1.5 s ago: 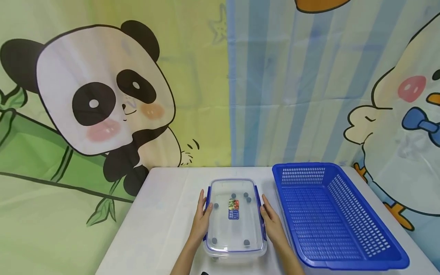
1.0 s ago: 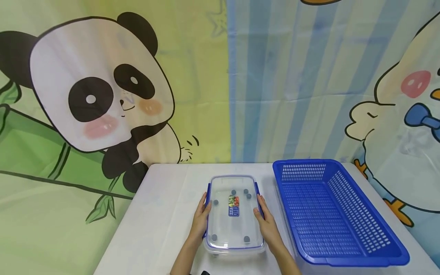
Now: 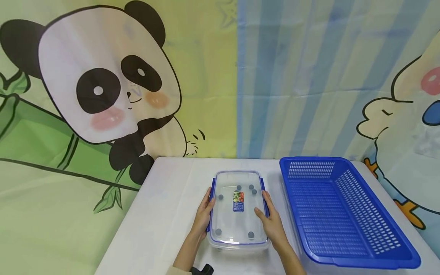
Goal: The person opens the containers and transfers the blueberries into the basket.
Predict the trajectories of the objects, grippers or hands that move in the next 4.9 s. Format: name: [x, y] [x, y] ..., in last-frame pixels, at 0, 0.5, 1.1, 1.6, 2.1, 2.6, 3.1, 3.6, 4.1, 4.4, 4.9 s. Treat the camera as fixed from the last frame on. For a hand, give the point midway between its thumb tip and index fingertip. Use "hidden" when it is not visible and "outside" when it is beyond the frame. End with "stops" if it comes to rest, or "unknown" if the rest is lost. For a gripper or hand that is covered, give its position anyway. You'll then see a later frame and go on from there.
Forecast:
left hand: [210, 194] [208, 195] [209, 195] [216, 197] [217, 198] [229, 200] [228, 203] unknown

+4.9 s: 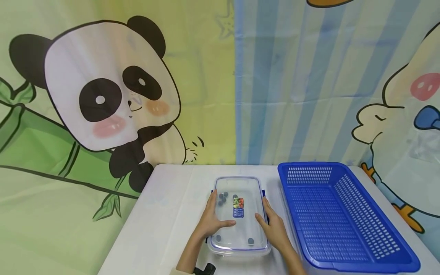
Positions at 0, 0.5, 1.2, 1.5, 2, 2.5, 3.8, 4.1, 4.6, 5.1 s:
clear plastic lid with blue seal and label: [239, 212] [238, 212] [234, 203] [207, 196] [166, 209] [169, 217] stops
right hand: [259, 206] [259, 207] [256, 197] [230, 190] [188, 204] [189, 215] [176, 216] [197, 206] [235, 223] [244, 232]

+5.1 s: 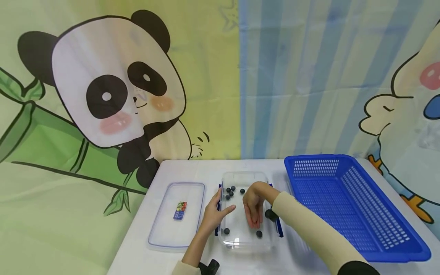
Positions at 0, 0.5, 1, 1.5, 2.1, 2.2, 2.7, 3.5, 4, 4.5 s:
blueberry: [259, 234] [259, 234] [260, 240] hidden hidden hidden hidden hidden hidden [251, 239]
right hand: [252, 226] [254, 230] [255, 238] [256, 241] [257, 242] [258, 242] [255, 242] [255, 244] [253, 243] [246, 238]

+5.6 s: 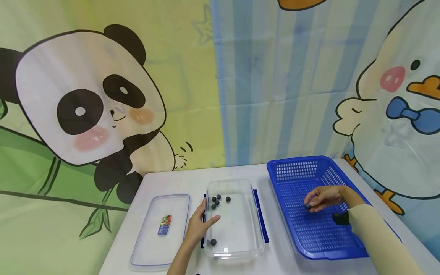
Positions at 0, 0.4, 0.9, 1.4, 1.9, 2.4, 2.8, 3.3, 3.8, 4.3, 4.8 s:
blueberry: [307, 206] [290, 213] stops
blueberry: hidden hidden hidden hidden hidden hidden hidden hidden hidden [218, 249] [228, 221]
right hand: [309, 206] [310, 208] [281, 194] [217, 225] [216, 244] [218, 246] [218, 250] [217, 250] [216, 251] [215, 250] [225, 221]

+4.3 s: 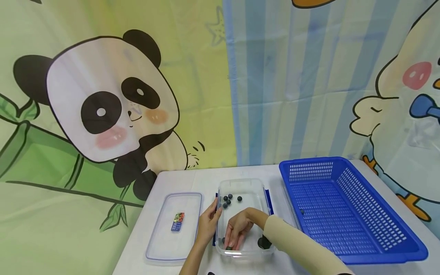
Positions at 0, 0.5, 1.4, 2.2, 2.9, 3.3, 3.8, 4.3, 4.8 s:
blueberry: [230, 248] [239, 220] [325, 211] [306, 221] stops
right hand: [227, 248] [237, 220] [327, 211] [298, 195] [233, 195] [228, 214] [227, 232] [228, 237] [227, 238]

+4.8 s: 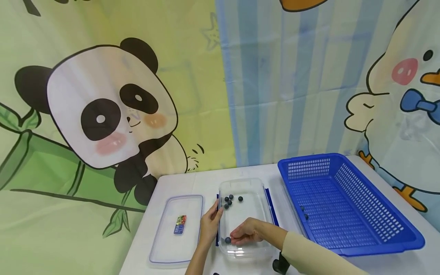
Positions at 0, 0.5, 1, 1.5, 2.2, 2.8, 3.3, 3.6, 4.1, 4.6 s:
blueberry: [228, 240] [227, 239] [226, 240] [227, 231] [260, 200] [303, 184] [316, 191] [318, 194] [303, 206] [303, 206]
right hand: [230, 238] [228, 239] [225, 239] [226, 231] [261, 200] [309, 185] [323, 194] [325, 197] [324, 197] [315, 188]

